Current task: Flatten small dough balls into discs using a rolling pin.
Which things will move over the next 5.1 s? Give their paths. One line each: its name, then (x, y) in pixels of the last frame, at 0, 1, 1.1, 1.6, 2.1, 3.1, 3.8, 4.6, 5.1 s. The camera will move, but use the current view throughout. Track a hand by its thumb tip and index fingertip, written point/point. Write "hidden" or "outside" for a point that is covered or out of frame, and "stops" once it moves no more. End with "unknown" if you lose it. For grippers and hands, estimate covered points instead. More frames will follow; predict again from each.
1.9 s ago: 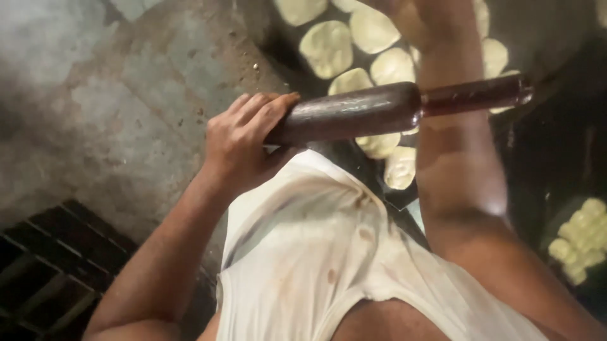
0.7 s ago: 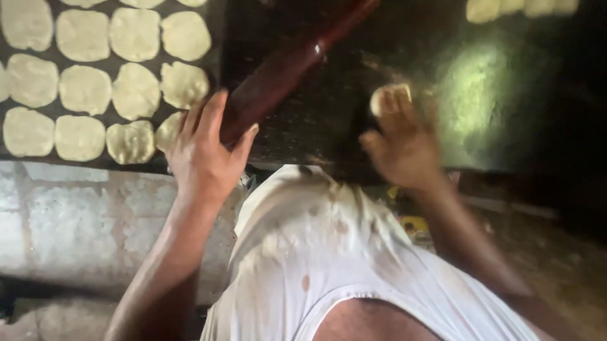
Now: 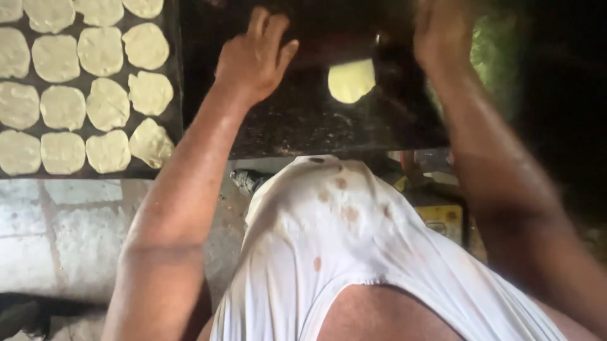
dark wooden rolling pin: (327, 45) (172, 163) (144, 174) (112, 223) (105, 200) (178, 134) (261, 120) (270, 165) (110, 198)
pale dough piece: (351, 81) (283, 105) (151, 119) hidden hidden outside stops
pale dough piece: hidden hidden hidden hidden hidden (370, 87) (300, 130) (301, 120) (278, 134)
left hand: (295, 46)/(281, 22) (164, 198)/(123, 168) (145, 207)/(96, 183) (120, 245)/(84, 232) (117, 231)/(78, 217) (167, 173)/(134, 140) (239, 143)/(226, 105) (245, 171)/(254, 135) (104, 223)/(56, 200)
right hand: (423, 10)/(424, 5) (325, 71)/(323, 45) (228, 83)/(218, 47) (105, 48)/(79, 38) (78, 23)/(84, 28) (378, 97)/(371, 72) (333, 133)/(330, 106) (329, 109)/(329, 86) (321, 110)/(317, 94)

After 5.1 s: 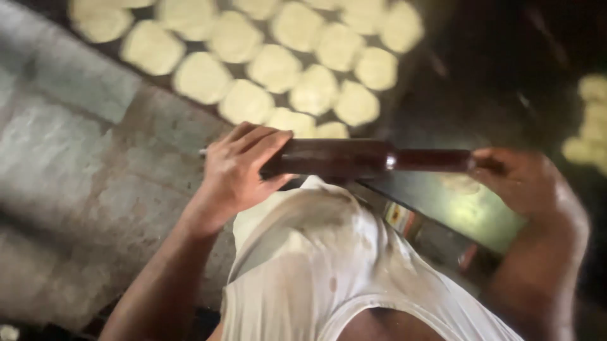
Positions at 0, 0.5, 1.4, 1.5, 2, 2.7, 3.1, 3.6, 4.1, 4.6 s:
dark wooden rolling pin: (327, 158) (241, 150) (283, 114) (297, 112) (347, 115) (392, 134) (410, 128) (386, 196) (305, 180) (194, 191)
pale dough piece: (460, 180) outside outside stops
pale dough piece: hidden hidden hidden hidden (532, 125) (411, 161) (417, 160) (417, 165) (431, 174) (203, 45)
left hand: (291, 171)/(286, 133) (219, 175)/(200, 140) (262, 137)/(250, 99) (274, 133)/(263, 95) (326, 136)/(321, 99) (365, 152)/(376, 117) (404, 117)/(394, 93) (349, 190)/(384, 168) (273, 195)/(268, 160) (178, 218)/(146, 186)
right hand: (475, 174)/(472, 159) outside (484, 68)/(484, 59) (559, 87)/(556, 80) (551, 129)/(555, 116) (425, 192)/(434, 173) (494, 132)/(494, 131) (439, 163)/(446, 155) (446, 172)/(452, 153) (214, 42)/(213, 30)

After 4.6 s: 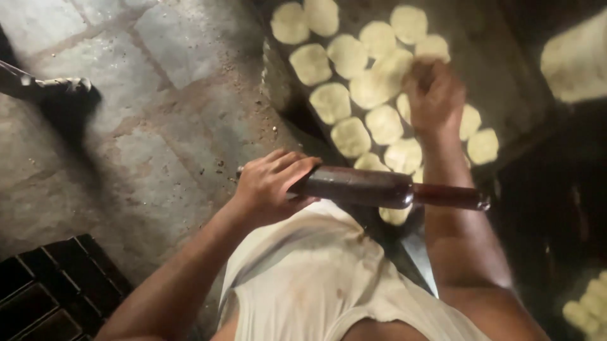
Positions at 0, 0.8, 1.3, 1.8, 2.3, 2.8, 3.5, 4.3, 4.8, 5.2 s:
dark wooden rolling pin: (353, 187) (334, 142) (415, 182) (450, 217) (459, 217) (432, 222) (385, 194) (325, 131) (377, 142) (432, 187)
pale dough piece: (391, 72) outside stops
pale dough piece: hidden hidden hidden (459, 264) (451, 255) (456, 242) (454, 247) outside outside outside
left hand: (318, 199)/(317, 162) (308, 159)/(300, 119) (392, 192)/(406, 164) (422, 224)/(443, 198) (428, 213)/(460, 195) (428, 224)/(453, 193) (345, 184)/(382, 159) (290, 143)/(292, 102) (346, 151)/(361, 113) (404, 193)/(430, 161)
right hand: (408, 77)/(414, 68) (389, 18)/(388, 7) (524, 282)/(523, 277) (479, 281)/(474, 266) (437, 275)/(444, 263) (479, 281)/(483, 278) (455, 262)/(465, 259) outside (547, 246)/(549, 231) (547, 303)/(559, 299)

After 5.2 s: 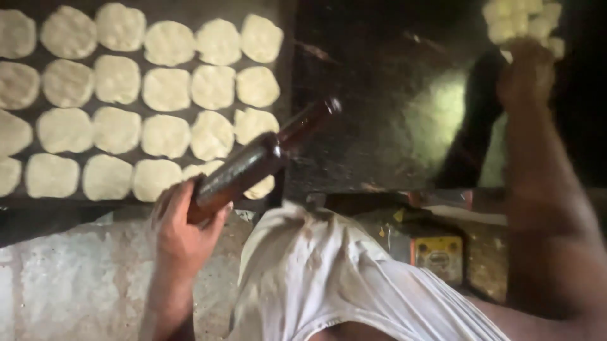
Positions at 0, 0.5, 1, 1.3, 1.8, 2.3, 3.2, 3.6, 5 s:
dark wooden rolling pin: (235, 176) (250, 157) (304, 176) (324, 116) (302, 208) (146, 216) (180, 189) (201, 176) (259, 208)
pale dough piece: hidden (371, 182) (298, 231) (298, 231) (281, 221) (117, 150) (83, 47) stops
pale dough piece: hidden hidden hidden hidden hidden hidden hidden (366, 123) (286, 165)
left hand: (225, 205)/(197, 177) (235, 189)/(205, 160) (278, 192)/(272, 158) (287, 133)/(275, 112) (273, 206)/(288, 181) (137, 244)/(101, 215) (159, 219)/(131, 188) (188, 207)/(159, 178) (224, 220)/(237, 183)
right hand: (517, 61)/(520, 46) (370, 173)/(372, 137) (376, 185)/(372, 176) (404, 118)/(402, 111) (357, 159)/(361, 137) (262, 96)/(258, 86) (471, 41)/(472, 39) (393, 121)/(386, 104) (325, 146)/(326, 133)

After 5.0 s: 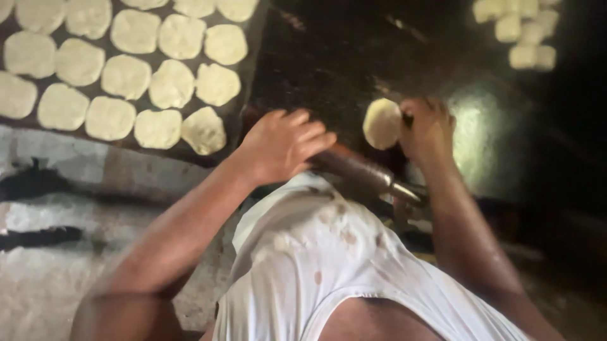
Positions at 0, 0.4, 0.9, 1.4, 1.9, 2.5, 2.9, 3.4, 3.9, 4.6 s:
dark wooden rolling pin: (343, 162) (237, 149) (171, 161) (198, 149) (245, 128) (291, 90) (370, 125) (365, 146) (299, 177) (175, 187)
pale dough piece: (382, 123) (349, 96) outside outside outside outside outside outside outside hidden
pale dough piece: hidden hidden hidden hidden hidden (395, 124) (394, 125) (393, 126) (404, 144) outside
left hand: (305, 169)/(329, 134) (219, 173)/(199, 137) (164, 190)/(135, 160) (182, 177)/(156, 149) (227, 152)/(207, 120) (268, 124)/(250, 86) (341, 135)/(342, 100) (344, 159)/(353, 121) (266, 192)/(277, 154) (168, 209)/(144, 184)
right hand: (400, 121)/(403, 108) (385, 97)/(383, 86) outside outside (512, 31)/(511, 22) (380, 150)/(397, 115) (464, 116)/(467, 109) (446, 149)/(442, 139) (420, 144)/(424, 134) outside

